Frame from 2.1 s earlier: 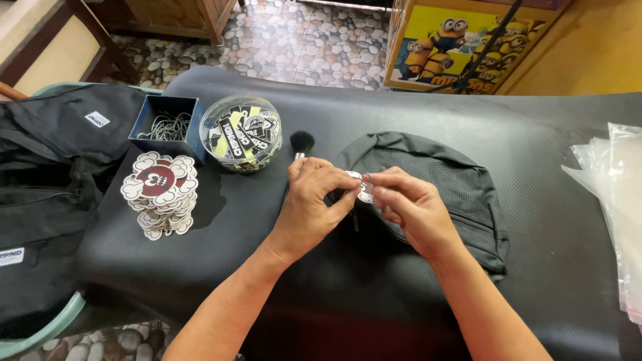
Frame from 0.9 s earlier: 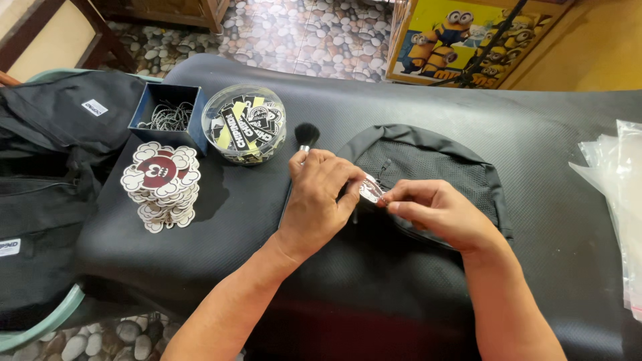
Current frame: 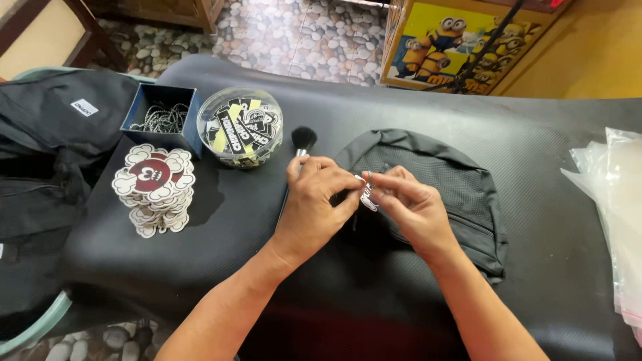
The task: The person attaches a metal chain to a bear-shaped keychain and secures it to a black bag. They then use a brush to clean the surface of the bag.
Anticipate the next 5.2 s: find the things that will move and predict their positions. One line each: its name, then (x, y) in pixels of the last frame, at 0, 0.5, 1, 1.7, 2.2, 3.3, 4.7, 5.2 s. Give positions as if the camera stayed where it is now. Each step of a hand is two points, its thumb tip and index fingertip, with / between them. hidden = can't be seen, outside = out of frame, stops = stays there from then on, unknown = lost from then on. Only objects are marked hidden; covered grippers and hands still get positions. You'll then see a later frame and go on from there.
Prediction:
maroon and white bear-shaped keychain tag: (367, 196) (366, 201) (367, 207) (364, 206) (365, 207) (370, 216) stops
left hand: (362, 191)/(362, 190) (362, 191)/(359, 187) (361, 191)/(354, 193) (362, 192)/(357, 191) (364, 193)/(360, 190) (362, 196)/(359, 192) (359, 196)/(350, 195) (359, 197)/(353, 197)
right hand: (369, 194)/(366, 174) (366, 196)/(363, 179) (362, 199)/(358, 183) (361, 198)/(369, 180) (368, 193)/(365, 187) (369, 188)/(374, 184) (365, 195)/(369, 192) (364, 194)/(365, 190)

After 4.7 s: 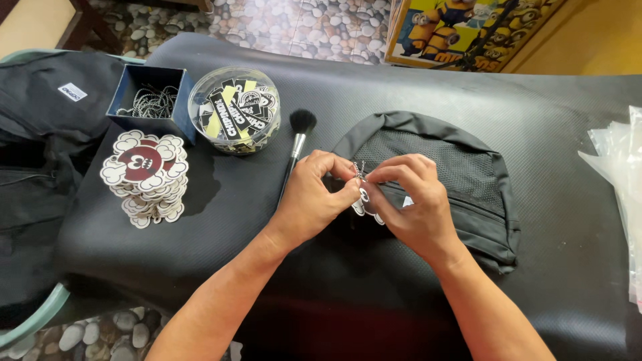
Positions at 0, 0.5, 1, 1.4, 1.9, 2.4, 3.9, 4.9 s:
left hand: (361, 184)/(351, 183) (360, 185)/(355, 184) (366, 183)/(367, 178) (367, 179)/(365, 177) (367, 177)/(363, 173) (365, 176)/(364, 162) (356, 174)/(359, 176) (358, 181)/(358, 182)
right hand: (366, 183)/(371, 180) (366, 181)/(366, 178) (371, 174)/(375, 172) (376, 169)/(376, 171) (376, 171)/(375, 172) (373, 174)/(370, 181) (365, 175)/(368, 175) (363, 182)/(367, 181)

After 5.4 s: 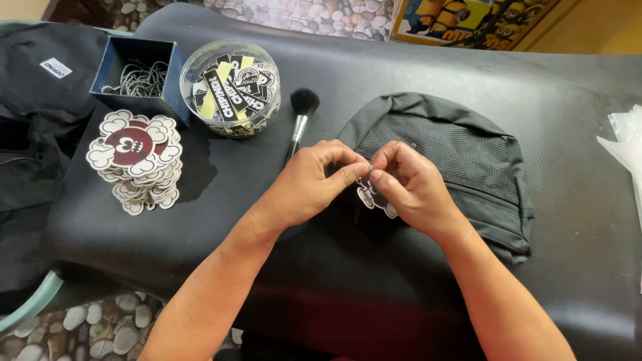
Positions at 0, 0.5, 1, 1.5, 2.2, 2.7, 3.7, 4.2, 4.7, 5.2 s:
maroon and white bear-shaped keychain tag: (376, 197) (375, 197) (375, 200) (376, 203) (378, 205) stops
small metal ball chain: (369, 169) (373, 170) (376, 172) (380, 173) (379, 181) (375, 182) (380, 180) (381, 181) (381, 180) (383, 176)
left hand: (366, 167)/(368, 170) (371, 172)/(365, 175) (374, 177)/(367, 177) (377, 184)/(369, 183) (374, 183)/(367, 183) (376, 192)/(370, 182) (377, 188)/(373, 184) (378, 192)/(373, 188) (379, 189)/(375, 186) (383, 184)/(381, 182)
right hand: (374, 180)/(375, 178) (375, 174)/(379, 168) (377, 178)/(382, 172) (388, 195)/(396, 185) (381, 186)/(385, 179) (378, 185)/(384, 177) (384, 187)/(389, 178) (383, 185)/(383, 183) stops

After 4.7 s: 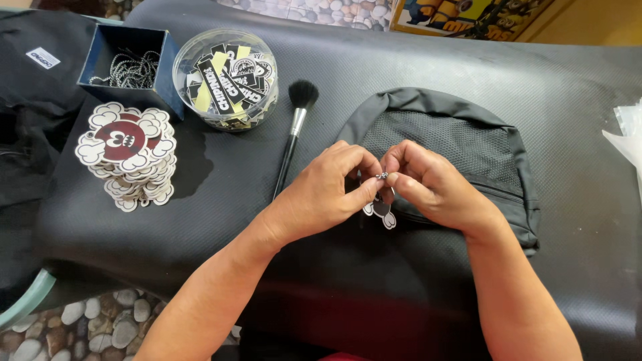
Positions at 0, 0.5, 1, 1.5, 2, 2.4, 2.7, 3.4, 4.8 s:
left hand: (380, 185)/(376, 181) (384, 180)/(382, 178) (384, 168)/(382, 174) (383, 172)/(378, 173) (380, 169)/(374, 171) (376, 163)/(373, 166) (378, 165)/(375, 166) (378, 181)/(377, 174) (387, 177)/(385, 174)
right hand: (384, 182)/(383, 178) (385, 177)/(383, 175) (387, 172)/(387, 169) (390, 170)/(396, 161) (384, 169)/(380, 172) (386, 166)/(378, 162) (375, 173)/(376, 163) (384, 170)/(381, 172) (388, 171)/(385, 173)

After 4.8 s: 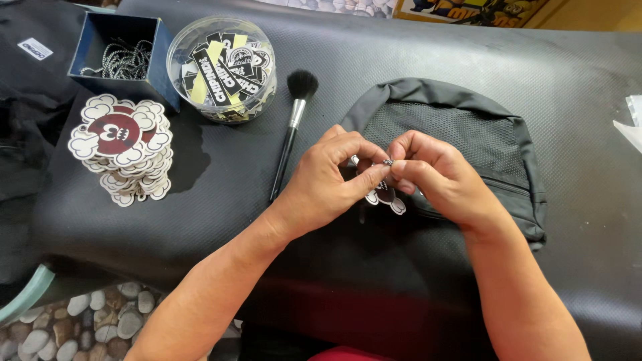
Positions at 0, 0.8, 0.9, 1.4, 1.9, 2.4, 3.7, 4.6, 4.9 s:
left hand: (388, 170)/(386, 167) (393, 165)/(394, 160) (392, 164)/(394, 159) (398, 163)/(399, 159) (394, 162)/(395, 155) (398, 163)/(400, 156) (384, 148)/(383, 158) (387, 171)/(378, 162) (384, 166)/(379, 158)
right hand: (389, 164)/(387, 166) (397, 165)/(396, 163) (396, 165)/(396, 162) (399, 162)/(394, 150) (395, 163)/(399, 161) (395, 158)/(396, 165) (390, 158)/(388, 161) stops

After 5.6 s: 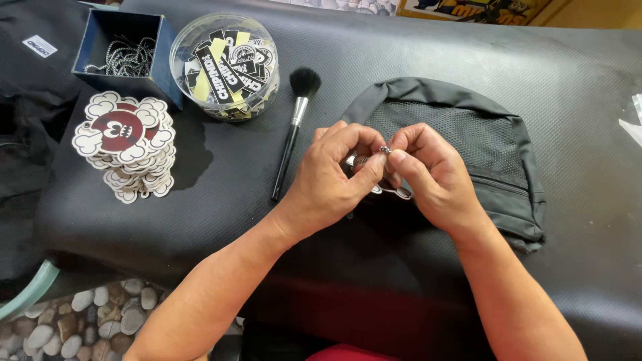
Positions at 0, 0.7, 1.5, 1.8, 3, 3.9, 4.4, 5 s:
maroon and white bear-shaped keychain tag: (384, 185) (382, 192) (364, 203) (404, 177) (384, 177) (382, 185) stops
small metal ball chain: (385, 150) (388, 154) (380, 161) (376, 176) (363, 167) stops
left hand: (389, 157)/(380, 155) (387, 161)/(385, 156) (376, 168)/(372, 164) (377, 165)/(373, 162) (359, 161)/(363, 147) (365, 177)/(352, 179) (370, 173)/(359, 174) (365, 173)/(357, 174)
right hand: (393, 156)/(393, 158) (405, 142)/(391, 142) (377, 191)/(376, 176) (399, 152)/(397, 129) (374, 177)/(372, 163) (371, 169)/(375, 167) (375, 164)/(378, 162) (386, 160)/(389, 147)

